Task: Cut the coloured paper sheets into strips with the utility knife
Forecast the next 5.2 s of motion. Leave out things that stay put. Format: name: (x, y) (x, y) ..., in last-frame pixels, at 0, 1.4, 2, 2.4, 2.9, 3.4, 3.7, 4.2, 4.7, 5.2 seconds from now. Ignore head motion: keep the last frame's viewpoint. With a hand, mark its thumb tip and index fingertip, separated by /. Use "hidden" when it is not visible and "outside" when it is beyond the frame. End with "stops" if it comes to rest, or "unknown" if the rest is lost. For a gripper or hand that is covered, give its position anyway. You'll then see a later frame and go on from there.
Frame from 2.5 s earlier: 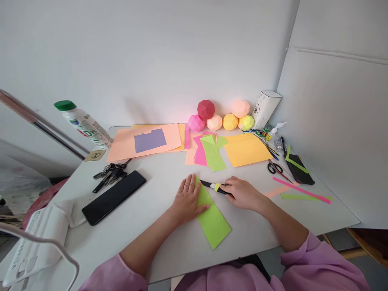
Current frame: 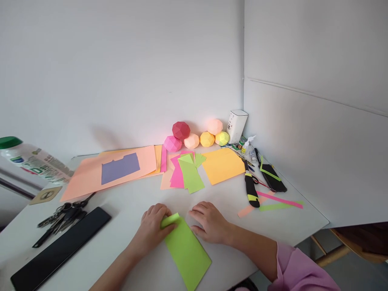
folded green paper sheet: (186, 251) (212, 140) (187, 165) (180, 167) stops
large creased yellow paper sheet: (223, 165) (223, 165) (223, 165) (223, 165) (223, 165) (223, 165) (220, 163) (213, 146) (171, 239) (162, 252)
left hand: (171, 222)/(169, 220) (164, 203)/(164, 203) (166, 206)/(167, 207) (170, 211)/(174, 214) (170, 211)/(174, 213) (170, 212)/(174, 214) (170, 212)/(174, 214) (171, 212)/(174, 212) (138, 197)/(140, 190) (170, 214)/(176, 200)
right hand: (192, 228)/(188, 216) (225, 139)/(228, 151) (193, 174)/(195, 175) (205, 189)/(201, 190) (192, 202)/(188, 197) (205, 190)/(197, 184) (226, 178)/(218, 173) (232, 164)/(225, 157) (204, 205)/(197, 218) (197, 215)/(192, 226)

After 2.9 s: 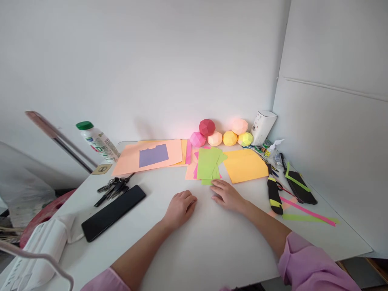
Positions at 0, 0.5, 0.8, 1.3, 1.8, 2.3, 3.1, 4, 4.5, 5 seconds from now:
black and green utility knife: (273, 192) (273, 192) (273, 192) (273, 192) (273, 192) (273, 192) (273, 192) (273, 187) (283, 208) (257, 264)
large creased yellow paper sheet: (245, 165) (245, 165) (245, 163) (244, 146) (205, 223) (200, 228) (194, 231) (188, 243) (174, 238) (177, 239)
left hand: (194, 202)/(196, 204) (194, 202)/(197, 205) (194, 202)/(197, 205) (194, 202)/(197, 203) (170, 183)/(170, 177) (194, 204)/(200, 192) (200, 214)/(201, 196) (200, 212)/(200, 194) (194, 214)/(205, 207) (197, 212)/(204, 207)
right hand: (214, 197)/(209, 192) (226, 188)/(218, 182) (248, 180)/(239, 174) (257, 166)/(250, 159) (223, 202)/(216, 213) (217, 211)/(212, 219) (212, 213)/(205, 209) (270, 195)/(275, 189) (293, 219)/(280, 198) (290, 283)/(255, 256)

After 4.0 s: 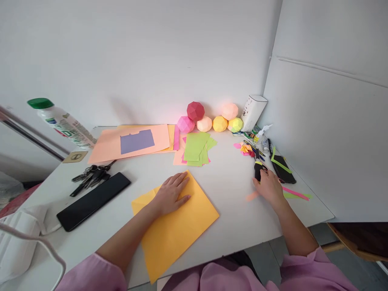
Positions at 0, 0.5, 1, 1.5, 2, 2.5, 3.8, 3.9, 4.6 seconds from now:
black and green utility knife: (259, 169) (268, 186) (243, 235) (240, 232) (234, 236) (234, 234) (224, 215) (226, 215) (221, 208)
large creased yellow paper sheet: (173, 222) (162, 219) stops
left hand: (189, 195)/(190, 179) (183, 197)/(194, 190) (186, 195)/(193, 190) (200, 213)/(197, 190) (202, 226)/(199, 191) stops
right hand: (256, 177)/(261, 171) (274, 196)/(265, 179) (268, 247)/(239, 229) (263, 248)/(235, 225) (252, 253)/(231, 230) (253, 251)/(231, 229) (241, 227)/(222, 210) (241, 225)/(222, 209) (235, 217)/(219, 204)

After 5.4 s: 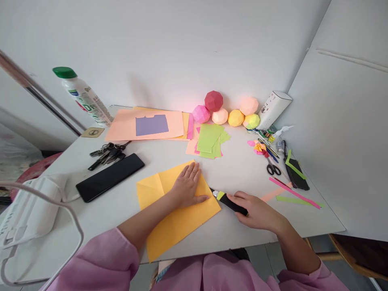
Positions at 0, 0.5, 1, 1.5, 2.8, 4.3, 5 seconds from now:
black and green utility knife: (229, 202) (227, 196) (227, 190) (223, 184) (214, 174) (254, 157) (258, 163)
large creased yellow paper sheet: (176, 208) (175, 207) (176, 207) (175, 206) (175, 206) (181, 216) (197, 229)
left hand: (209, 196)/(201, 172) (206, 190)/(201, 171) (204, 186)/(198, 169) (205, 187)/(198, 172) (204, 187)/(197, 172) (193, 179)/(185, 170) (207, 197)/(204, 179)
right hand: (240, 212)/(225, 195) (238, 205)/(224, 190) (238, 199)/(224, 184) (233, 192)/(220, 179) (223, 183)/(212, 170) (247, 166)/(244, 162) (212, 187)/(209, 176)

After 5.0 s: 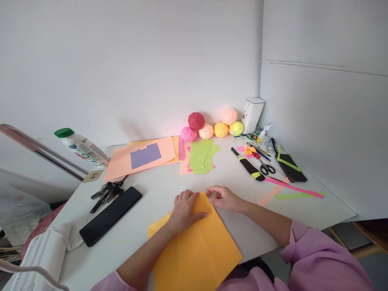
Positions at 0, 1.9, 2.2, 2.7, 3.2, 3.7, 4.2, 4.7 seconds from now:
large creased yellow paper sheet: (194, 248) (180, 245) (172, 225) (161, 217) (138, 217) stops
small yellow paper rectangle: hidden (207, 158) (219, 178) (226, 200) (220, 214) (219, 215) (219, 215) (207, 215)
left hand: (206, 212)/(201, 195) (186, 189)/(185, 197) (166, 180)/(168, 185) (199, 214)/(194, 193) (202, 202)/(207, 191) (204, 206)/(206, 198) (203, 205)/(205, 196) (197, 208)/(209, 206)
right hand: (209, 201)/(205, 191) (208, 153)/(208, 153) (216, 170)/(219, 173) (228, 191)/(224, 191) (221, 202)/(211, 194) (215, 212)/(217, 208) (250, 228)/(244, 228) (250, 185)/(247, 182)

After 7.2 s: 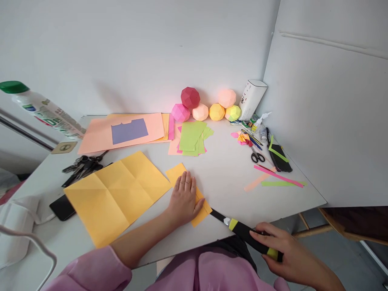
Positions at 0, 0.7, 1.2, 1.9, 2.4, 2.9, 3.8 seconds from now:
black and green utility knife: (247, 234) (243, 227) (236, 220) (232, 215) (229, 210) (225, 204) (222, 200)
right hand: (270, 251)/(248, 235) (264, 242)/(242, 228) (256, 234)/(236, 219) (252, 229)/(233, 215) (249, 223)/(230, 210) (242, 215)/(225, 202) (239, 211)/(222, 199)

